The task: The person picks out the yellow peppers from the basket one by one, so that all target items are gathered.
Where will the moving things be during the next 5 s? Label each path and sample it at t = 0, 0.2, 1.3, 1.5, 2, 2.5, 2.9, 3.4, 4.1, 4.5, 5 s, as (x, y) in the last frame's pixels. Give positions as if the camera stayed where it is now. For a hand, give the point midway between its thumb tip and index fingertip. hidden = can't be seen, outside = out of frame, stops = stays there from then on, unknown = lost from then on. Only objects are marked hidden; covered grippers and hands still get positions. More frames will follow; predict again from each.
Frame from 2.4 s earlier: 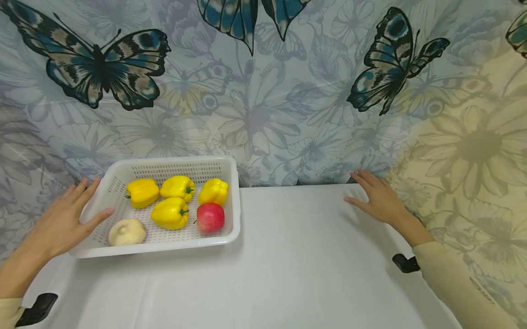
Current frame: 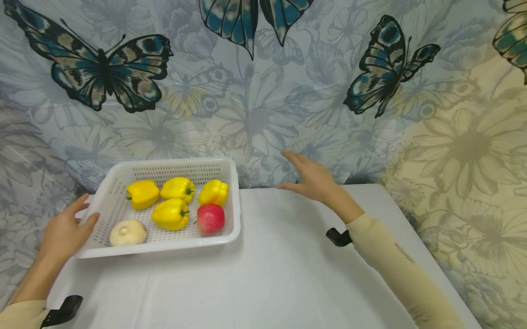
yellow bell pepper: (214, 193) (214, 193) (214, 193) (214, 193) (214, 193) (214, 193) (208, 196) (216, 189) (215, 188) (209, 192) (204, 186)
right hand: (286, 169) (280, 169) (238, 178) (229, 178) (213, 181) (204, 190) (201, 196) (207, 198) (205, 196) (203, 191) (204, 182)

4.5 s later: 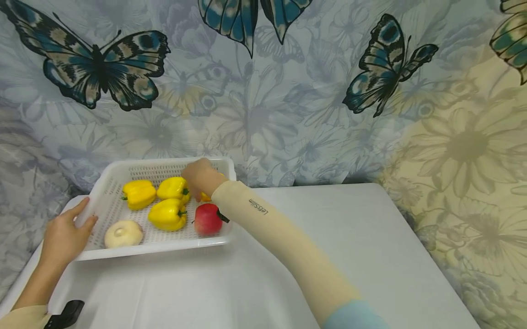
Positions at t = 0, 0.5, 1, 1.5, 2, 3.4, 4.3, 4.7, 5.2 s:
yellow bell pepper: (207, 192) (202, 186) (203, 181) (211, 184) (220, 180) (259, 178) (266, 194) stops
right hand: (201, 192) (202, 182) (206, 181) (215, 184) (224, 180) (266, 176) (272, 192) stops

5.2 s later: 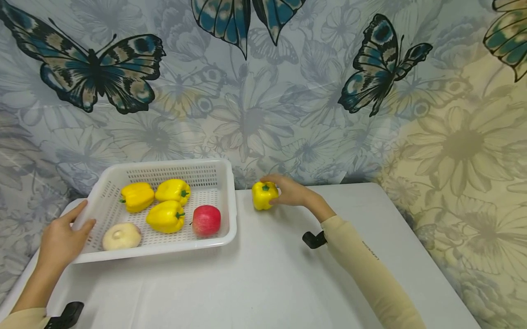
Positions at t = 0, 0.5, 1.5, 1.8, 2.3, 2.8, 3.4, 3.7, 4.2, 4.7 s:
right hand: (272, 192) (272, 192) (270, 180) (264, 174) (238, 171) (211, 174) (191, 183) (185, 193) (180, 208) (176, 214)

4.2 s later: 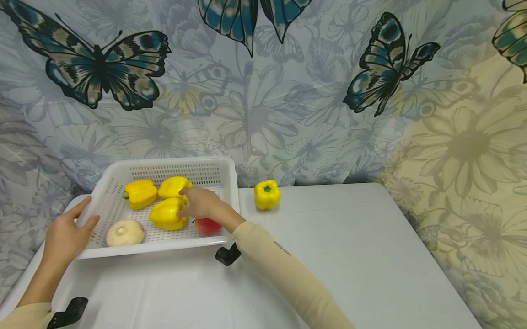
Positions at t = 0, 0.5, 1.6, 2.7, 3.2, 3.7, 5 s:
yellow bell pepper: (169, 214) (168, 214) (168, 208) (197, 193) (213, 186) (231, 180) (280, 177)
right hand: (183, 205) (179, 211) (175, 206) (198, 194) (215, 186) (234, 181) (284, 176)

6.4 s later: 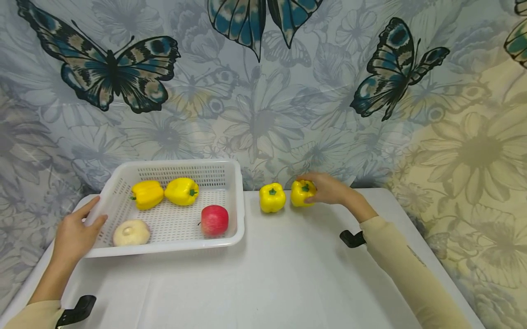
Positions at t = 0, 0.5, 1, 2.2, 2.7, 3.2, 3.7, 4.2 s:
right hand: (308, 192) (306, 192) (307, 192) (286, 165) (263, 166) (239, 168) (216, 169) (200, 175)

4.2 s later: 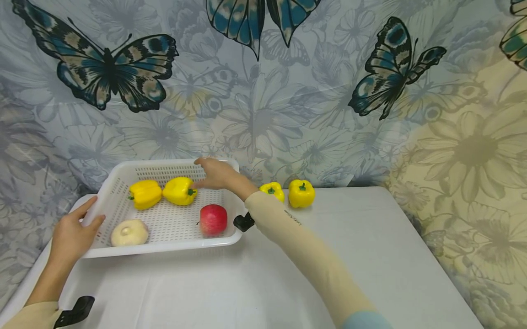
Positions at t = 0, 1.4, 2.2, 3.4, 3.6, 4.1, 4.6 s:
yellow bell pepper: (180, 191) (178, 190) (182, 181) (196, 178) (200, 177) (208, 173) (225, 168)
right hand: (199, 175) (189, 191) (190, 180) (202, 178) (206, 178) (213, 172) (231, 166)

